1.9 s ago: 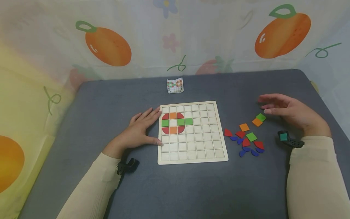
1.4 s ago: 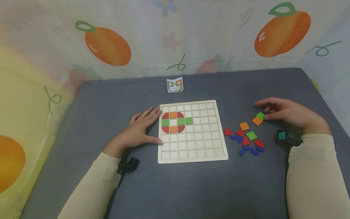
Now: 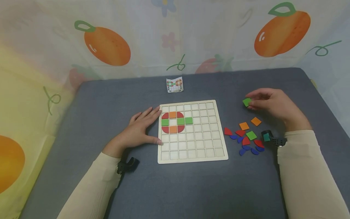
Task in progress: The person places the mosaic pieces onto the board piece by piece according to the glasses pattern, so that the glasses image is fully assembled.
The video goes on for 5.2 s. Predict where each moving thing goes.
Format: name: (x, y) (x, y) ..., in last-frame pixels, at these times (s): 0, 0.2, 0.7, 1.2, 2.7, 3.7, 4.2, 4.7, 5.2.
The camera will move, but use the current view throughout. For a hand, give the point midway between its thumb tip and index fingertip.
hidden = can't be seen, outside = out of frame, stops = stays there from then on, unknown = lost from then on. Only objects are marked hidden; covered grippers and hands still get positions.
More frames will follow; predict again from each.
green square tile: (247, 102) (237, 100) (217, 103) (202, 113) (196, 120) stops
green square tile: (251, 135) (251, 135) (251, 135) (251, 135) (251, 135) (251, 135) (251, 135) (250, 134) (252, 128)
right hand: (244, 100) (234, 99) (215, 103) (200, 113) (193, 113) (229, 93) (246, 100) (241, 129) (247, 128)

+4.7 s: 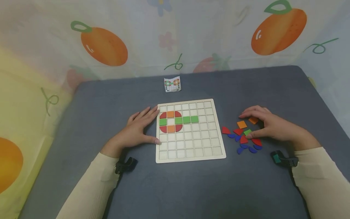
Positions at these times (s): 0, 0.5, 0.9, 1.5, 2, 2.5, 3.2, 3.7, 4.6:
green square tile: (248, 132) (250, 126) (250, 123) (247, 115) (231, 118) (218, 119) (210, 117) stops
right hand: (239, 128) (245, 126) (246, 123) (242, 114) (229, 119) (215, 118) (208, 116) (228, 99) (237, 114)

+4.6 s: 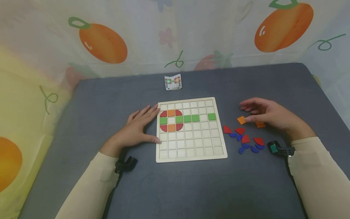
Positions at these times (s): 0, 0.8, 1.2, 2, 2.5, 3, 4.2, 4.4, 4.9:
orange square tile: (242, 120) (241, 115) (238, 109) (211, 110) (203, 110) stops
right hand: (239, 113) (235, 116) (232, 109) (209, 108) (200, 107) (200, 103) (240, 98) (250, 102) (256, 120)

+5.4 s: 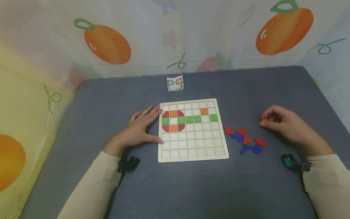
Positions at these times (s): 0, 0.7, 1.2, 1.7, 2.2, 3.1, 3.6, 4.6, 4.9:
orange square tile: (264, 121) (253, 116) (236, 120) (221, 125) (206, 126) stops
right hand: (257, 122) (252, 116) (236, 120) (219, 124) (204, 126) (205, 120) (220, 107) (222, 131) (222, 129)

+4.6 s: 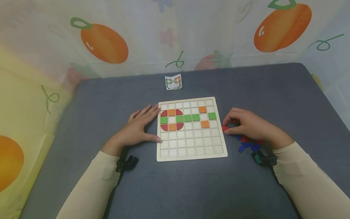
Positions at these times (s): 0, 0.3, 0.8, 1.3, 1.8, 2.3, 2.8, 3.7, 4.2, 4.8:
red quarter-circle tile: (225, 128) (225, 125) (226, 114) (216, 111) (201, 109) (195, 109) stops
right hand: (220, 129) (220, 127) (219, 115) (213, 110) (197, 105) (193, 106) (193, 105) (194, 98) (207, 90) (235, 99)

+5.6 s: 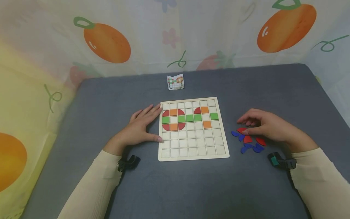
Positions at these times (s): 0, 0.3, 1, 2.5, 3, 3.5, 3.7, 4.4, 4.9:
red quarter-circle tile: (241, 130) (242, 128) (241, 117) (213, 109) stops
right hand: (236, 127) (237, 129) (237, 118) (210, 108) (210, 104) (214, 96) (219, 93) (238, 110) (242, 131)

